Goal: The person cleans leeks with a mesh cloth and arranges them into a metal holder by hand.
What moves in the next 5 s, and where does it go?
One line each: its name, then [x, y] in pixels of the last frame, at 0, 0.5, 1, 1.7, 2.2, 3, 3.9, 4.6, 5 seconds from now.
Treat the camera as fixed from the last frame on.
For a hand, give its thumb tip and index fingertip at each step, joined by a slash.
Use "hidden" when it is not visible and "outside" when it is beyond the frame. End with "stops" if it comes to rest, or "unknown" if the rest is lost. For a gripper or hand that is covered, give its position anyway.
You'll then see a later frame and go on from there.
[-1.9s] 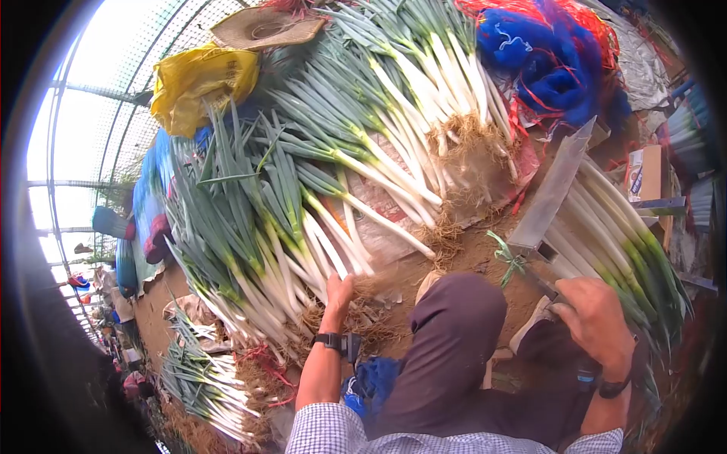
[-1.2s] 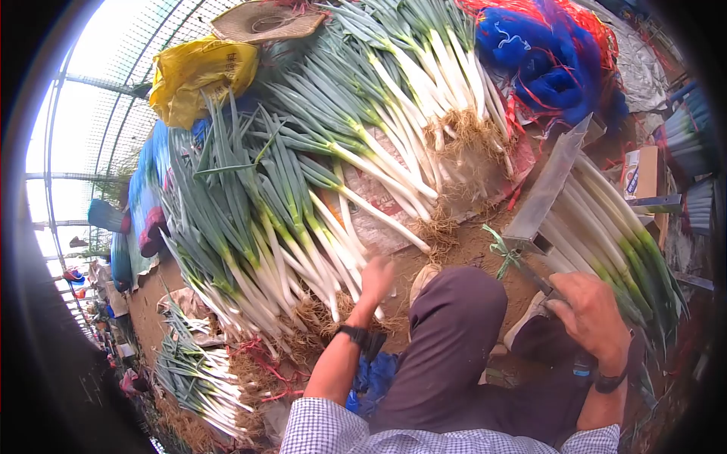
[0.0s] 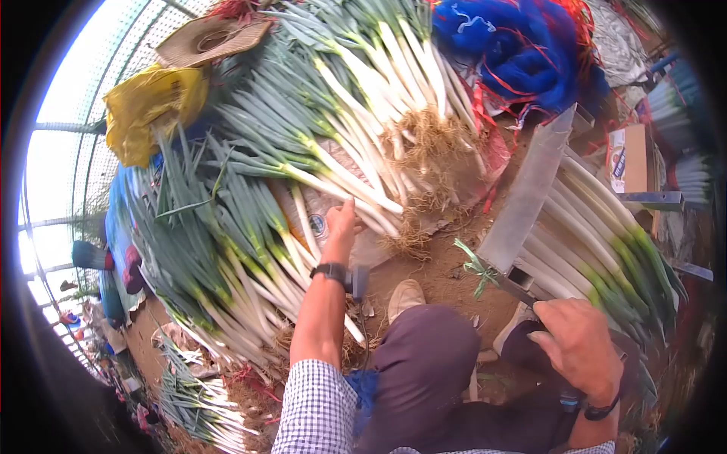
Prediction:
leek with green leaves and roots: [289, 170] [267, 205] [270, 207] hidden hidden hidden hidden hidden hidden
thick leek with roots: [316, 150] [316, 150] [313, 148] [273, 187] [262, 226] [262, 226] [262, 226] [284, 219] [290, 219]
leek with straight green leaves: hidden hidden hidden [277, 172] [307, 187] [320, 193] stops
left hand: [352, 198]/[352, 205] [307, 259]/[304, 260] [368, 199]/[364, 204] [321, 254]/[320, 250] [351, 255]/[344, 254] [298, 295]/[299, 288] [309, 302]/[304, 296] [318, 283]/[308, 279] [340, 275]/[335, 270]
right hand: [538, 341]/[543, 311] [534, 344]/[539, 314] [536, 342]/[542, 314] [531, 348]/[535, 318] stops

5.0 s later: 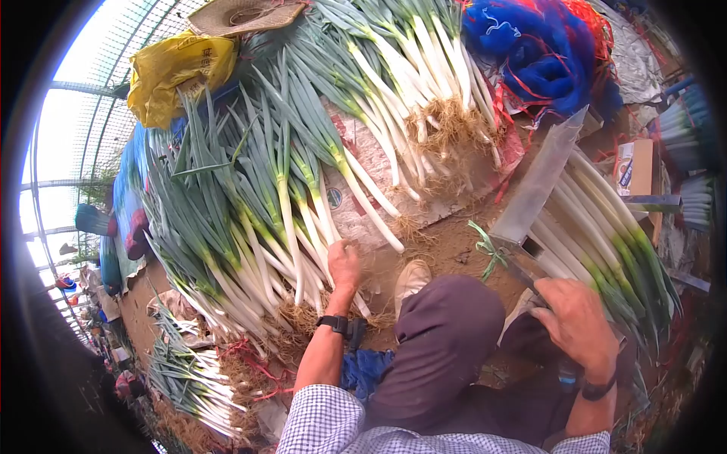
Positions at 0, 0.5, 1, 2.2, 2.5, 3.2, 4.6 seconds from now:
long leek with curved white stem: [283, 185] [283, 185] [283, 188] [292, 352] [433, 384] [645, 380] [623, 406]
left hand: [353, 247]/[348, 242] [361, 261]/[360, 259] [310, 273]/[301, 275] outside outside/[352, 445] [477, 417]/[477, 421] [552, 420]/[566, 395]
right hand: [540, 314]/[542, 288] [537, 313]/[541, 287] [537, 314]/[542, 290] [262, 308]/[234, 309] unknown

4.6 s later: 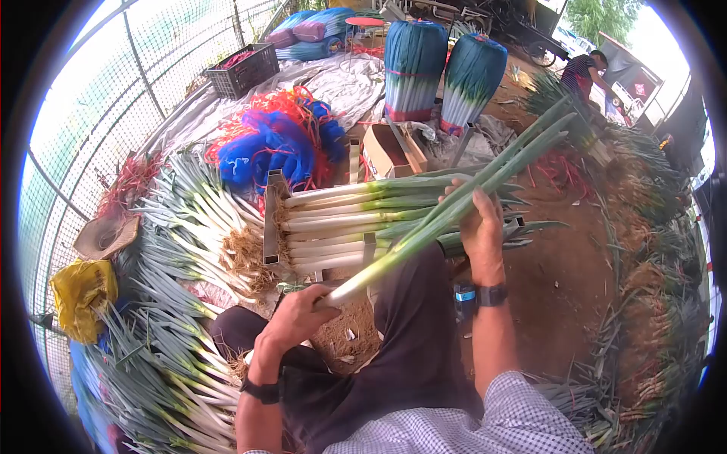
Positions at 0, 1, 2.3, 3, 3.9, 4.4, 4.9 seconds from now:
long leek with curved white stem: [403, 250] [424, 195] [436, 185] [438, 176] [399, 185] [378, 155] [282, 189]
blue mesh cloth: outside outside outside outside outside [193, 356] [233, 186]
left hand: [336, 308]/[333, 291] [369, 226]/[365, 210] [347, 310]/[345, 307] [192, 408]/[188, 406] outside [180, 383]/[164, 363] [220, 213]/[207, 158]
right hand: [480, 190]/[468, 177] [463, 207]/[464, 193] [435, 184]/[425, 182] [443, 178]/[425, 168] [402, 181]/[389, 179] [370, 165]/[364, 147] [273, 231]/[263, 181]

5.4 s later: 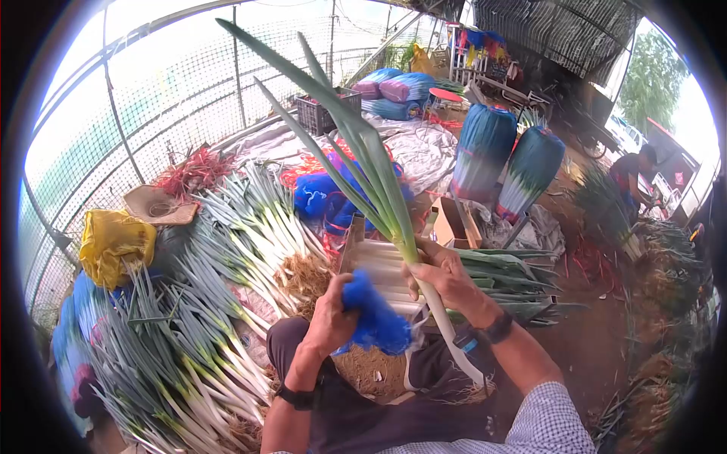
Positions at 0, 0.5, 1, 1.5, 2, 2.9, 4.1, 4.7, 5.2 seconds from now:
long leek with curved white stem: [408, 250] [377, 296] [412, 312] [410, 313] [422, 309] [403, 315] [445, 310] [452, 317] [451, 264]
blue mesh cloth: [373, 314] [398, 275] [437, 296] [422, 305] [417, 294] [448, 317] [506, 286] [483, 275] [434, 263]
left hand: [356, 307]/[357, 279] [364, 281]/[379, 279] [391, 285]/[410, 280] [378, 285]/[411, 279] [389, 283]/[420, 273] [363, 283]/[382, 277] [415, 273]/[432, 258] [429, 269]/[439, 263] [387, 236]/[392, 233]
right hand: [411, 268]/[400, 236] [407, 316]/[395, 290] [445, 296]/[442, 282] [443, 319]/[436, 313] [442, 315]/[434, 308] [456, 335]/[456, 325] [523, 298]/[523, 285] [514, 325]/[522, 312] [457, 283]/[451, 283]

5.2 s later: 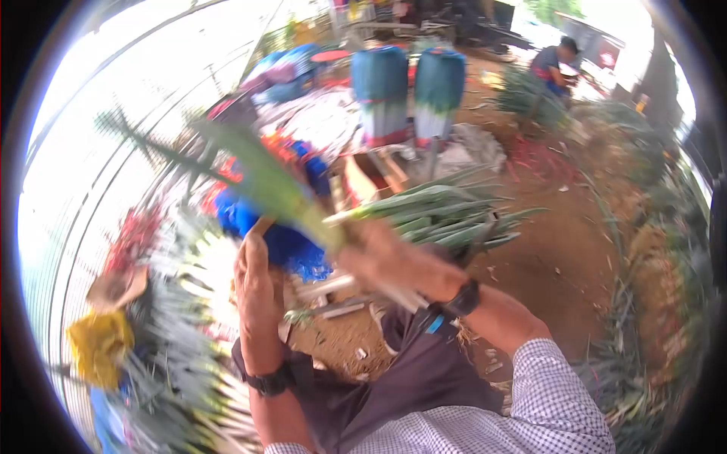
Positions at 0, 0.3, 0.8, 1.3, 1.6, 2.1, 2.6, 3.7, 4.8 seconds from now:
long leek with curved white stem: [327, 236] [453, 76] [440, 174] [423, 190] [424, 203] [397, 230] [413, 221] [401, 254] [387, 258]
blue mesh cloth: [290, 250] [237, 301] [309, 325] [325, 314] [337, 280] [327, 276] [327, 270] [327, 297] [340, 310]
left hand: [251, 237]/[264, 229] [214, 288]/[213, 282] [299, 314]/[302, 301] [317, 291]/[323, 286] [309, 249]/[334, 247] [301, 252]/[318, 246] [302, 247]/[317, 244] [309, 277]/[323, 278] [337, 286]/[338, 293]
right hand: [335, 256]/[333, 257] [451, 84]/[436, 86] [423, 177]/[414, 170] [423, 184]/[413, 184] [406, 202]/[401, 202] [457, 227]/[453, 231] [443, 227]/[446, 207] [435, 231]/[434, 217] [393, 256]/[394, 250]

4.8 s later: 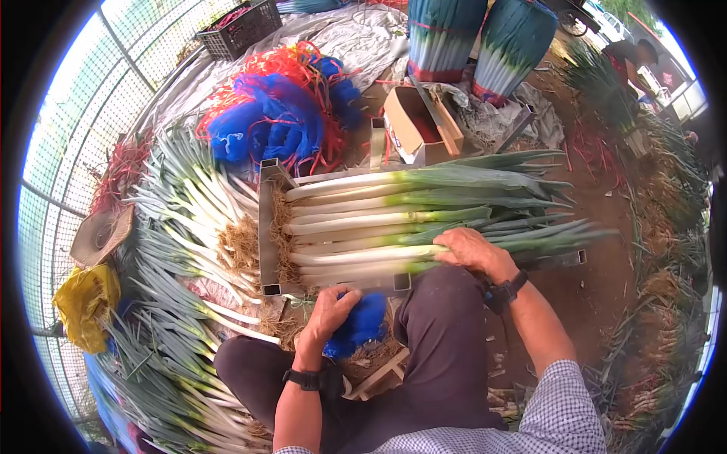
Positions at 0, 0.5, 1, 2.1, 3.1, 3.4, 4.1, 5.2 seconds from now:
blue mesh cloth: [357, 322] [358, 314] [434, 338] [489, 435] [302, 442] [302, 357] outside outside
left hand: [358, 293]/[357, 295] [353, 279]/[353, 281] [401, 323]/[445, 298] [423, 335]/[432, 334] [214, 428]/[215, 423] outside outside outside
right hand: [438, 258]/[441, 247] [479, 236]/[480, 232] [426, 364]/[424, 354] [479, 432]/[476, 424] [320, 445]/[302, 434] [295, 346]/[287, 335] [271, 378]/[257, 364] [304, 339]/[298, 323]

